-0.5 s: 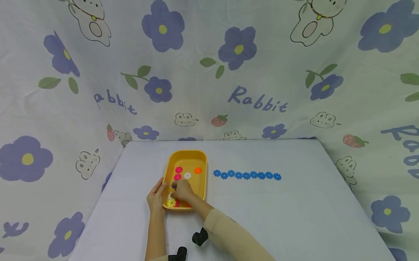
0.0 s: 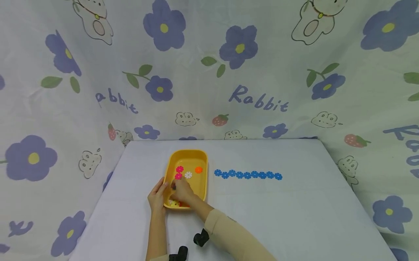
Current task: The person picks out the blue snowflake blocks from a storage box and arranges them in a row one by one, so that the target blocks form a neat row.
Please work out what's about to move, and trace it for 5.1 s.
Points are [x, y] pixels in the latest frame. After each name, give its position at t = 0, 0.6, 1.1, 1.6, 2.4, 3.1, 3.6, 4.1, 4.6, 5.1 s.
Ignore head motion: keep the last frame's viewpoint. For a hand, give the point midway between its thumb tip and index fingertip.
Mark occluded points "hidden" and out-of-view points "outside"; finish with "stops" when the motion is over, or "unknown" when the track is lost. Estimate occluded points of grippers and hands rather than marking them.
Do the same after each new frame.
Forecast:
blue snowflake block: [174, 186] [173, 191] [176, 190] [175, 188] [175, 188] [175, 188] [175, 188] [175, 188] [171, 190] [178, 177]
yellow snowflake block: [174, 204] [174, 204] [174, 204] [174, 203] [174, 181] [178, 176] stops
white snowflake block: hidden hidden [174, 198] [172, 200] [173, 184] [179, 176] [182, 172] [180, 169] stops
right hand: [166, 194] [168, 199] [171, 194] [170, 202] [169, 182] [176, 177] [182, 181] [173, 187] [164, 194] [171, 178]

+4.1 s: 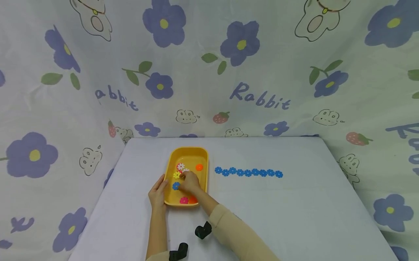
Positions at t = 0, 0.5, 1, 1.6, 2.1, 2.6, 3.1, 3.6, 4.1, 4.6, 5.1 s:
blue snowflake block: [176, 186] [172, 188] [179, 175] [219, 166] [248, 164] [274, 165] [288, 170] [289, 173] [288, 174] stops
right hand: [173, 185] [165, 192] [172, 177] [213, 167] [243, 165] [271, 166] [285, 171] [287, 174] stops

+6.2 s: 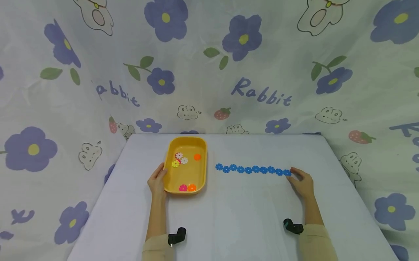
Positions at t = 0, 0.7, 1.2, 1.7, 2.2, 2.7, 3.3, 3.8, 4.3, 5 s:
yellow plastic storage box: [185, 165] [185, 156] [185, 156] [185, 157] [185, 161] [186, 165] stops
white snowflake block: [179, 156] [175, 149] [177, 148] [176, 150] [181, 153] [182, 155] stops
pink snowflake block: [183, 188] [186, 178] [186, 179] [185, 178] [184, 181] [182, 186] stops
orange snowflake block: [192, 188] [194, 177] [194, 178] [194, 176] [192, 180] [191, 186] stops
right hand: [289, 173] [289, 173] [289, 173] [289, 173] [289, 174] [287, 170] [218, 162] [184, 170] [174, 188] [178, 190]

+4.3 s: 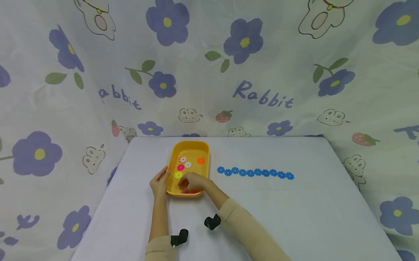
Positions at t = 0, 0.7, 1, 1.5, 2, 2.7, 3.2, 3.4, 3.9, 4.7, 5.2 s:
pink snowflake block: [186, 191] [185, 191] [184, 190] [181, 180] [182, 172] [185, 178] [187, 175] stops
orange snowflake block: [195, 191] [195, 191] [195, 191] [195, 191] [195, 191] [195, 191] [186, 191] [182, 190] [173, 190] [179, 176] [186, 173]
right hand: [176, 191] [179, 193] [179, 195] [173, 182] [174, 174] [178, 190] [185, 193] [179, 194] [168, 192] [176, 176] [184, 175]

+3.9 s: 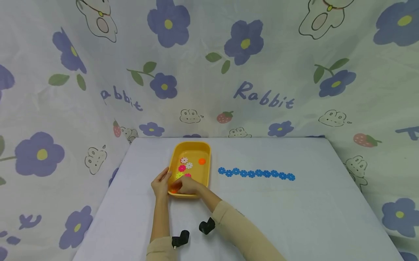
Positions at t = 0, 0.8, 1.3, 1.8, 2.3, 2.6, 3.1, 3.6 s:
orange snowflake block: [174, 191] [179, 176] [187, 174] [193, 171] [193, 171] [194, 170] [199, 170] [198, 170]
right hand: [169, 193] [177, 176] [185, 176] [185, 188] [172, 194] [173, 179] [175, 182] [206, 182]

